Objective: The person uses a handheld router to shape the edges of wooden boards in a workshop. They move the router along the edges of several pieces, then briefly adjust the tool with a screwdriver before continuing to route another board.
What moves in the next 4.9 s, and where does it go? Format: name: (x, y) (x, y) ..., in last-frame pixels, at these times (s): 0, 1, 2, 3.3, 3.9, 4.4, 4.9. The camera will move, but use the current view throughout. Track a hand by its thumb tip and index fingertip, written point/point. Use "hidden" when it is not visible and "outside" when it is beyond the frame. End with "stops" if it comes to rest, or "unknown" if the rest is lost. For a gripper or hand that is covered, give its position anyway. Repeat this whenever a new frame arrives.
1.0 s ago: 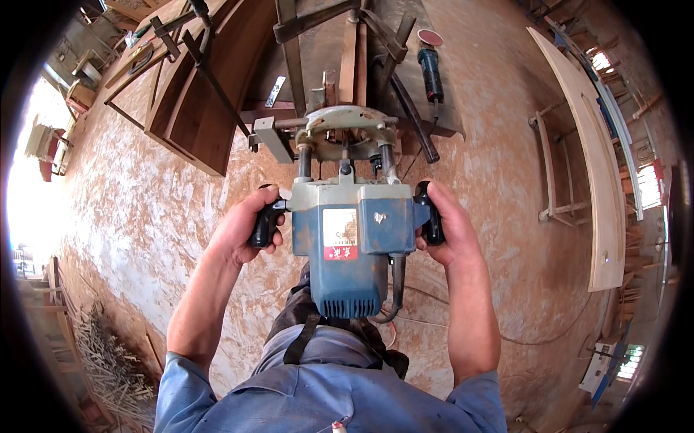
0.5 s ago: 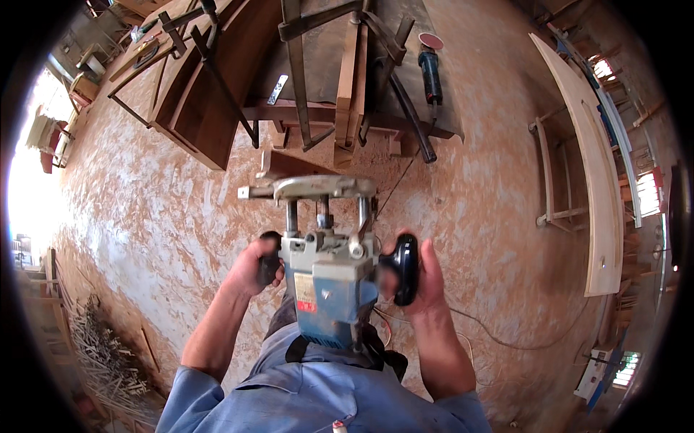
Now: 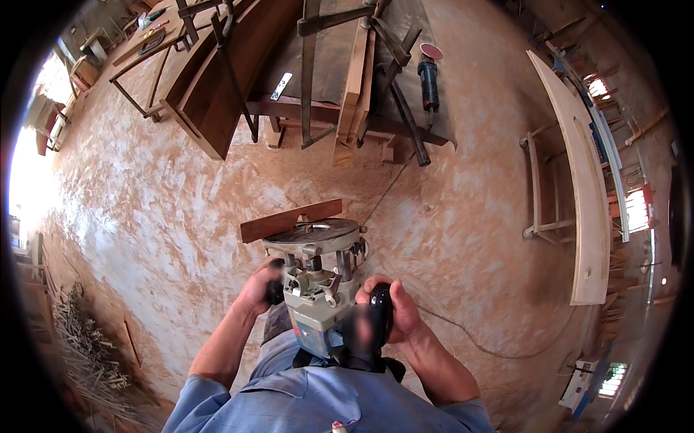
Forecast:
blue and grey plunge router: (320, 287) (323, 300) (336, 304) (337, 260) (339, 230) (342, 196) (338, 185)
left hand: (280, 271)/(291, 259) (322, 280)/(326, 274) (340, 290)/(342, 279) (309, 247)/(323, 244) (269, 226)/(277, 227) (275, 177)/(278, 190) (277, 164)/(279, 177)
right hand: (398, 280)/(370, 287) (358, 307)/(348, 306) (378, 320)/(363, 319) (389, 246)/(367, 256) (423, 208)/(411, 203) (419, 178)/(411, 177) (421, 167)/(412, 171)

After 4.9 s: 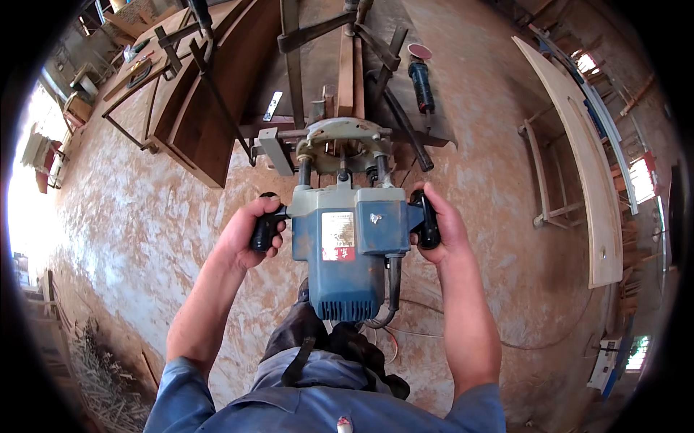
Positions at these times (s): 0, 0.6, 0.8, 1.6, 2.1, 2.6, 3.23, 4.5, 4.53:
blue and grey plunge router: (344, 213) (355, 207) (354, 206) (353, 205) (351, 204) (352, 201) (345, 245) (438, 402) (438, 407)
left hand: (276, 199)/(280, 212) (282, 195)/(285, 207) (280, 195)/(283, 207) (281, 192)/(284, 206) (279, 191)/(282, 204) (277, 192)/(281, 205) (272, 233)/(278, 242) (442, 373)/(437, 363) (444, 378)/(440, 368)
right hand: (430, 183)/(421, 188) (439, 176)/(429, 184) (437, 176)/(428, 184) (436, 175)/(428, 182) (433, 173)/(426, 181) (433, 173)/(424, 179) (426, 208)/(418, 205) (457, 423)/(455, 416) (456, 428)/(453, 421)

